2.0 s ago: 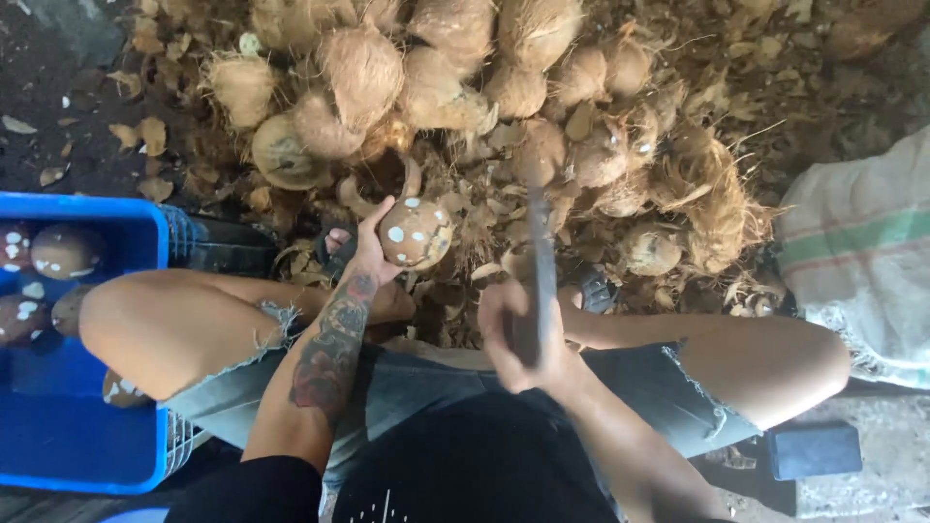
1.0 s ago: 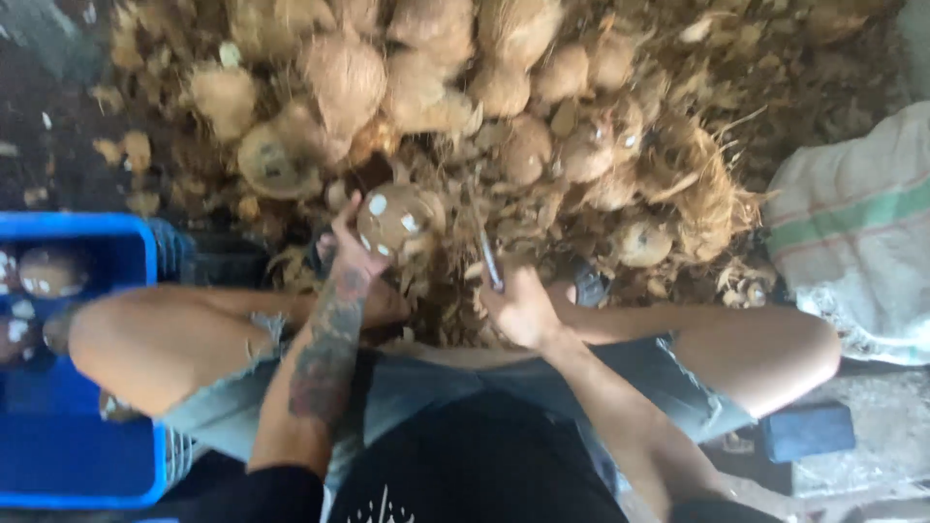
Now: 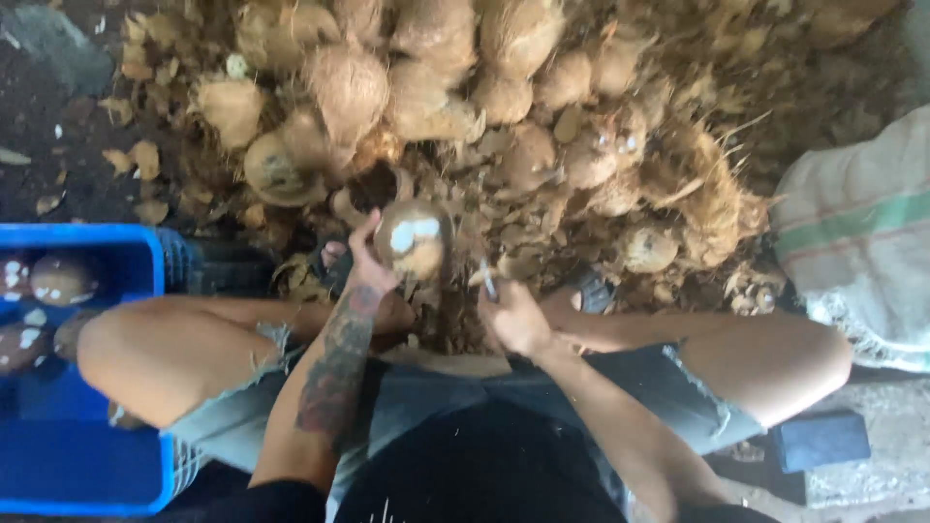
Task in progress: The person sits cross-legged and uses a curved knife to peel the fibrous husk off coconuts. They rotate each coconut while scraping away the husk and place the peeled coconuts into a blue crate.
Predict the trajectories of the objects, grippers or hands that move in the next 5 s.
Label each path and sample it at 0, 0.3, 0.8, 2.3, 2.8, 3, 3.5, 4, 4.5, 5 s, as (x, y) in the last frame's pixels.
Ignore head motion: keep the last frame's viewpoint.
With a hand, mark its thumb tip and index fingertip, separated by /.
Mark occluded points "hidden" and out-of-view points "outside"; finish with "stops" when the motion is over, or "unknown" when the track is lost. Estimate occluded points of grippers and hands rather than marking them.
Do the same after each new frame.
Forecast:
brown peeled coconut with white spots: (410, 240) (414, 240) (415, 231) (414, 232) (408, 231) (410, 226) (407, 226) (404, 229) (409, 221) (410, 242)
curved knife: (484, 273) (473, 280) (484, 256) (481, 292) (474, 284) (494, 254) (471, 272) (490, 245) (496, 241) (471, 260)
left hand: (384, 206)/(406, 210) (391, 204)/(416, 214) (383, 201)/(413, 199) (387, 207)/(403, 203) (385, 208)/(397, 205) (371, 201)/(398, 202) (379, 196)/(401, 196) (368, 202)/(399, 203) (360, 196)/(396, 193) (372, 209)/(399, 208)
right hand: (477, 307)/(481, 323) (477, 312)/(478, 303) (462, 314)/(467, 296) (475, 315)/(477, 327) (467, 310)/(472, 330) (477, 307)/(476, 314) (469, 324)/(475, 348) (493, 303)/(495, 311) (491, 293)/(493, 318) (481, 314)/(484, 317)

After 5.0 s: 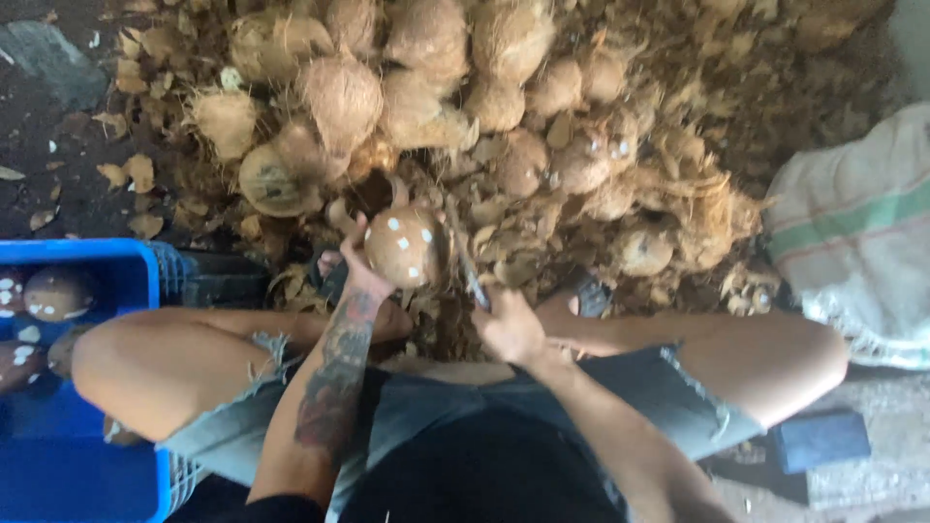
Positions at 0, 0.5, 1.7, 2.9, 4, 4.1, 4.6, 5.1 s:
brown peeled coconut with white spots: (405, 247) (406, 248) (402, 232) (405, 238) (405, 223) (401, 218) (414, 229) (404, 226)
curved knife: (466, 264) (457, 282) (448, 271) (461, 277) (481, 252) (483, 245) (465, 257) (468, 246)
left hand: (367, 215)/(394, 213) (378, 216)/(397, 209) (369, 210)/(398, 209) (382, 221)/(394, 207) (347, 192)/(389, 188) (348, 194)/(387, 190) (385, 205)/(404, 210) (364, 194)/(402, 196)
right hand: (477, 319)/(480, 322) (474, 325)/(478, 325) (478, 334)/(474, 341) (471, 327)/(473, 334) (474, 306)/(478, 301) (479, 303)/(478, 289) (475, 305)/(475, 298) (470, 295)/(476, 290)

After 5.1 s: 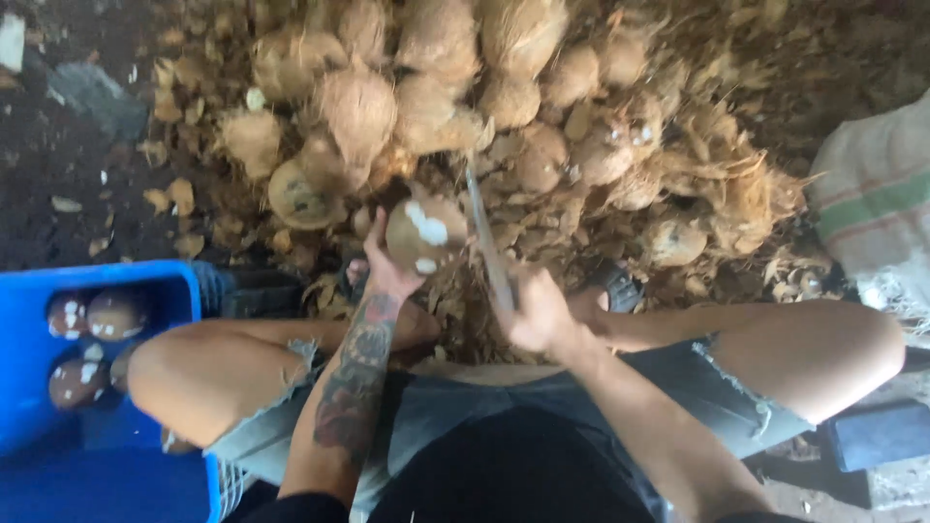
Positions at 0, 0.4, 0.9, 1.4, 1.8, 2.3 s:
brown peeled coconut with white spots: (426, 235) (436, 255) (439, 243) (431, 255) (419, 262) (426, 264)
curved knife: (488, 251) (521, 270) (517, 272) (497, 270) (496, 238) (493, 252)
left hand: (384, 207)/(422, 205) (399, 216)/(431, 204) (409, 214)/(426, 210) (401, 227)/(421, 226) (396, 232)/(412, 236) (406, 231)/(422, 238)
right hand: (494, 300)/(500, 294) (508, 289)/(513, 309) (511, 293)/(515, 288) (505, 302)/(504, 289) (501, 287)/(512, 249) (505, 291)/(525, 250)

